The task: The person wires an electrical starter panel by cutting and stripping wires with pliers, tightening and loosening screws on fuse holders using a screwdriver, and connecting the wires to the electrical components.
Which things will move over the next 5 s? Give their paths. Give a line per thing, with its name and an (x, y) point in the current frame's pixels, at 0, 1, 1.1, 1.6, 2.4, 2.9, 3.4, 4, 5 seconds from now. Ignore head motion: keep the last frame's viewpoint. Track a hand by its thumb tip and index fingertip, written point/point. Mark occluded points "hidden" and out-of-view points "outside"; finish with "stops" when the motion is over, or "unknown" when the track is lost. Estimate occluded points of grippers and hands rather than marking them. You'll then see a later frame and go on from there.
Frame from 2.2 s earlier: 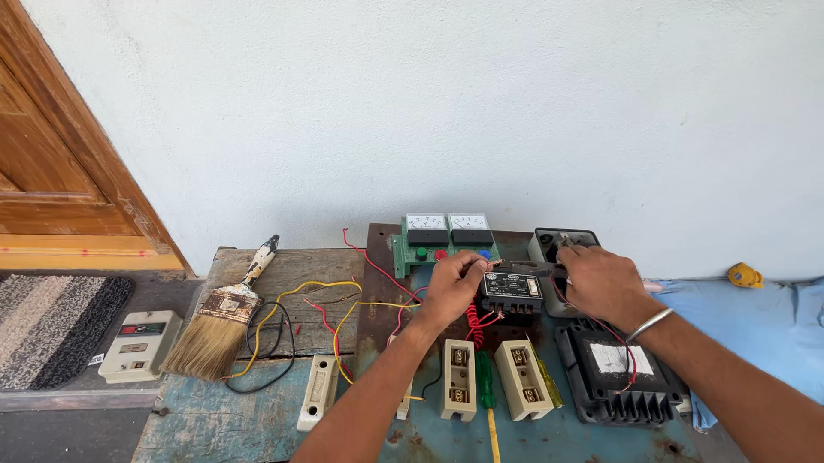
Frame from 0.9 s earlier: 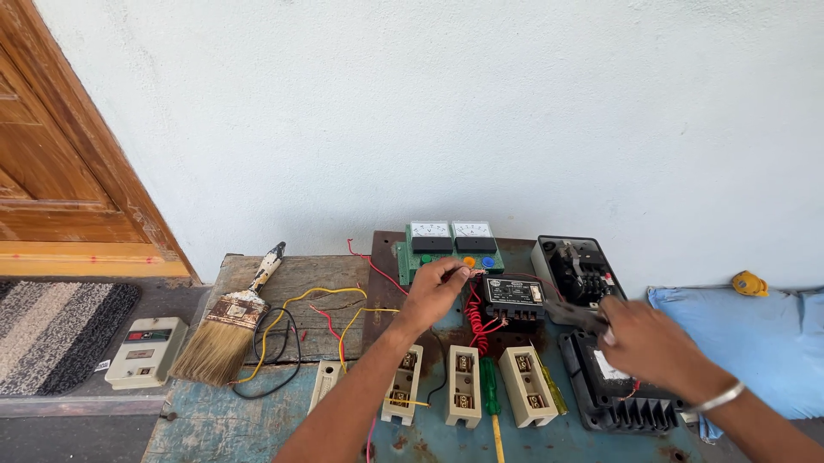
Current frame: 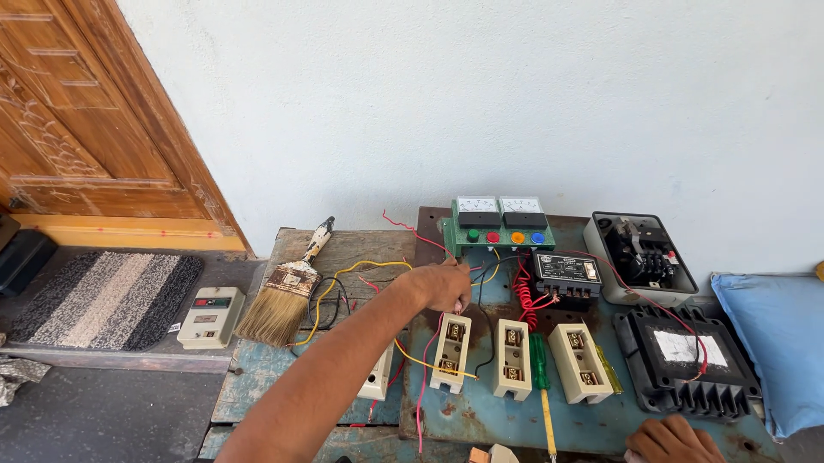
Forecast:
green-handled screwdriver: (542, 385) (542, 385) (544, 382) (530, 349) (432, 390) (427, 384) (423, 384) (421, 382) (515, 306)
short red wire: (461, 298) (472, 270) (472, 268) (473, 265) stops
right hand: (629, 450)/(629, 438) (543, 418)/(560, 383) (546, 414)/(558, 382) (538, 400)/(542, 367) (473, 395)/(470, 372) (465, 394)/(465, 371) (463, 395)/(460, 367) (463, 393)/(461, 373) (505, 337)/(508, 349)

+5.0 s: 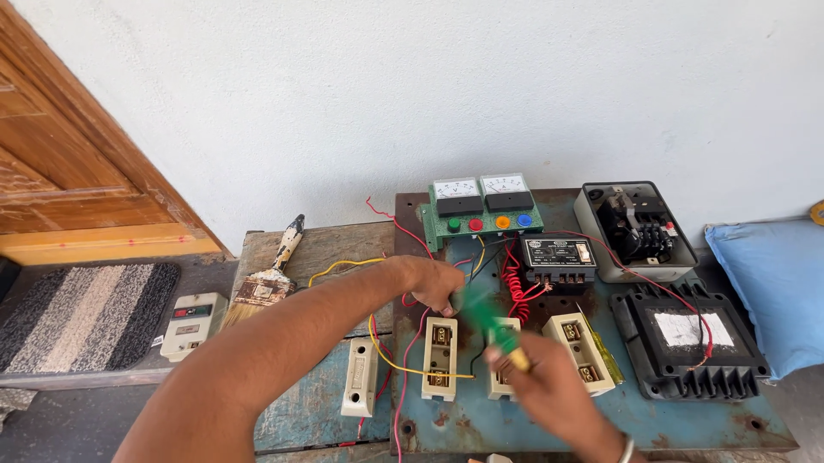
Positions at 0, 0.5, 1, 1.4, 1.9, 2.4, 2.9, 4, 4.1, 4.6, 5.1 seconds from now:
green-handled screwdriver: (498, 333) (517, 289) (597, 311) (622, 328) (626, 326) (609, 292) (569, 278) (523, 274) (524, 273) (528, 274) (535, 276)
short red wire: (461, 264) (454, 268) (459, 287) (493, 304) (497, 308) (497, 310) (497, 310) hidden hidden hidden hidden
left hand: (445, 314)/(447, 312) (442, 318)/(438, 321) (457, 271)/(459, 275) (493, 300)/(495, 300) (500, 305)/(498, 310) (498, 307)/(496, 311) (500, 307)/(499, 309) (497, 311)/(496, 312) stops
right hand: (492, 359)/(497, 368) (465, 318)/(476, 328) (523, 316)/(524, 312) (552, 329)/(548, 328) (559, 329)/(555, 329) (552, 311)/(570, 295) (527, 306)/(546, 283) (506, 303)/(501, 260) (511, 302)/(503, 270) (519, 300)/(515, 257) (509, 295)/(512, 271)

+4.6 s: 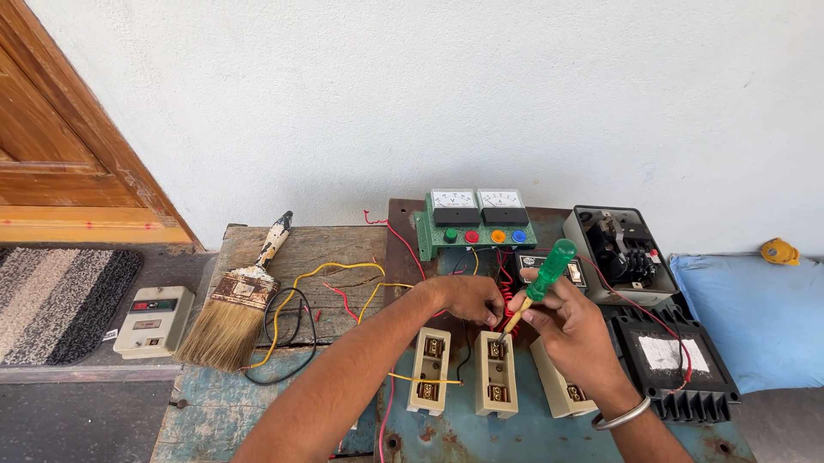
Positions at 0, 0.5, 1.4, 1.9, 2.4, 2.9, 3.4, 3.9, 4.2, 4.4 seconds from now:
green-handled screwdriver: (537, 289) (544, 292) (543, 295) (542, 283) (579, 298) (575, 298) (565, 302) (562, 300) (551, 293) (546, 289)
right hand: (527, 316)/(525, 272) (518, 310)/(521, 286) (531, 312)/(526, 279) (536, 305)/(532, 279) (564, 314)/(564, 286) (560, 314)/(559, 289) (549, 319)/(547, 289) (549, 315)/(544, 289) (522, 311)/(532, 293) (531, 306)/(536, 273)

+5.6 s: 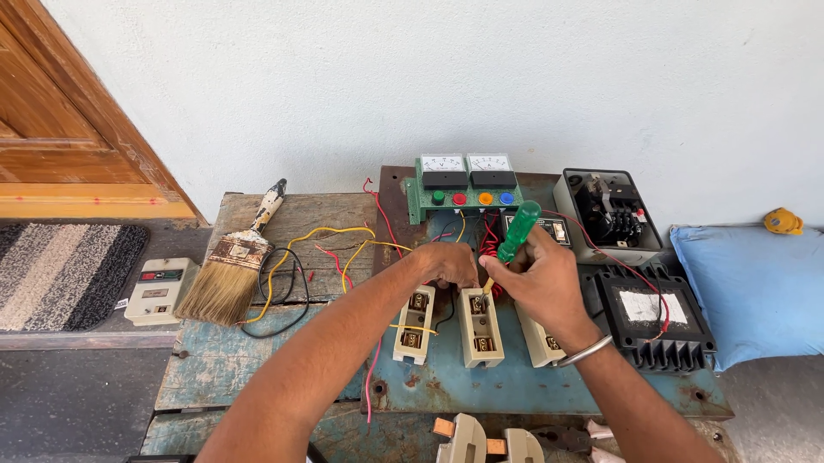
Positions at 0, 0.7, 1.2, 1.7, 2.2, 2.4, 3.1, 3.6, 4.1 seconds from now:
green-handled screwdriver: (507, 251) (511, 254) (503, 258) (502, 259) (509, 268) (499, 263) (499, 254) (509, 262) (528, 261)
short red wire: hidden hidden hidden hidden hidden hidden hidden (470, 287) (455, 263)
left hand: (464, 289)/(466, 295) (463, 290)/(472, 297) (463, 291)/(469, 298) (460, 293)/(474, 298) (461, 291)/(476, 300) (459, 294)/(475, 300) (463, 292)/(469, 297) (486, 272)/(488, 272) (555, 270)/(542, 263)
right hand: (490, 263)/(510, 258) (511, 237)/(516, 204) (496, 243)/(509, 228) (497, 248)/(504, 222) (486, 237)/(492, 217) (503, 250)/(494, 238) (491, 232)/(500, 218) (488, 236)/(552, 243) (509, 237)/(525, 256)

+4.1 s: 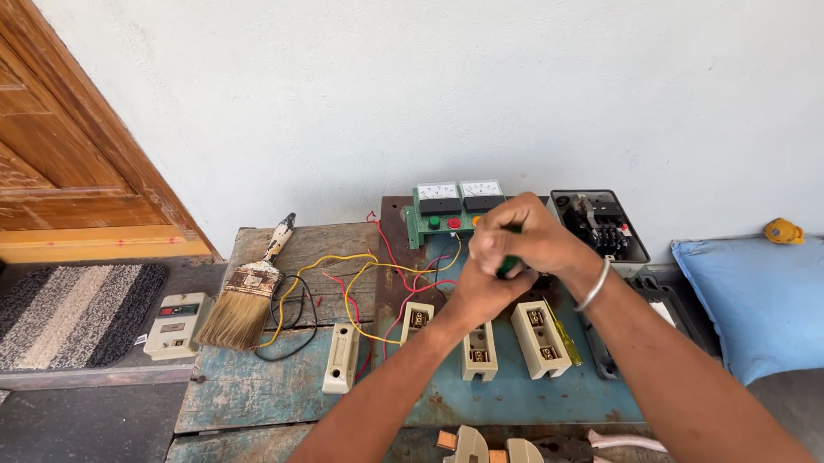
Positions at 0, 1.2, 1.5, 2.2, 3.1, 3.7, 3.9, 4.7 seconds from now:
green-handled screwdriver: (506, 266) (500, 291) (496, 287) (491, 281) (515, 263) (512, 263) (510, 264) (497, 246)
cream porcelain fuse holder: (479, 350) (487, 339) (477, 325) (479, 332) (480, 336) (481, 334) (481, 334) (478, 342)
left hand: (536, 275)/(524, 270) (519, 310)/(513, 284) (480, 349)/(460, 319) (494, 357)/(450, 306) (483, 376)/(452, 300) (483, 376)/(453, 300) (484, 377)/(454, 300) (501, 268)/(496, 254)
right hand: (479, 242)/(499, 260) (487, 196)/(492, 237) (496, 232)/(528, 257) (476, 224)/(505, 252) (540, 195)/(557, 230) (537, 194)/(554, 226) (528, 196)/(550, 228) (472, 234)/(497, 219)

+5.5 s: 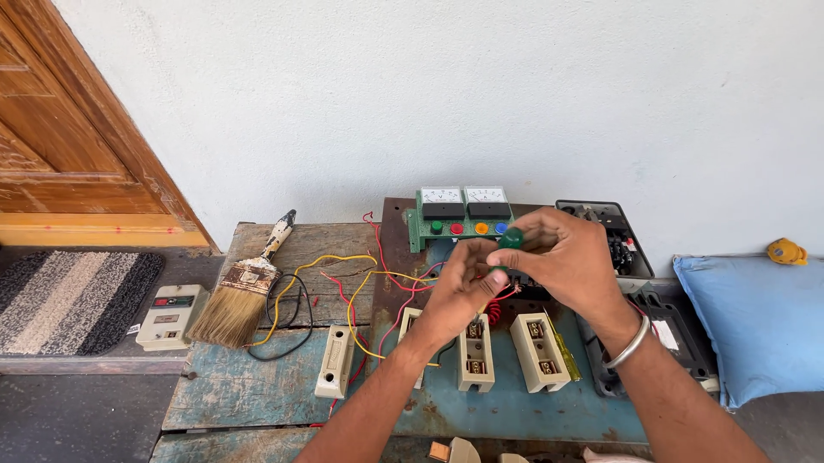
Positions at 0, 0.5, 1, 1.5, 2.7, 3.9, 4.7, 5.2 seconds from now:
green-handled screwdriver: (503, 257) (503, 267) (494, 269) (483, 288) (480, 269) (487, 285) (489, 292) (489, 293)
left hand: (499, 272)/(495, 250) (514, 287)/(502, 257) (502, 316)/(482, 263) (474, 397)/(469, 286) (482, 393)/(463, 292) (486, 404)/(469, 300) stops
right hand: (494, 251)/(512, 231) (494, 252)/(513, 224) (508, 254)/(496, 225) (456, 228)/(449, 241) (468, 205)/(484, 229) (470, 217)/(500, 249) (490, 207)/(498, 245) (486, 225)/(510, 253)

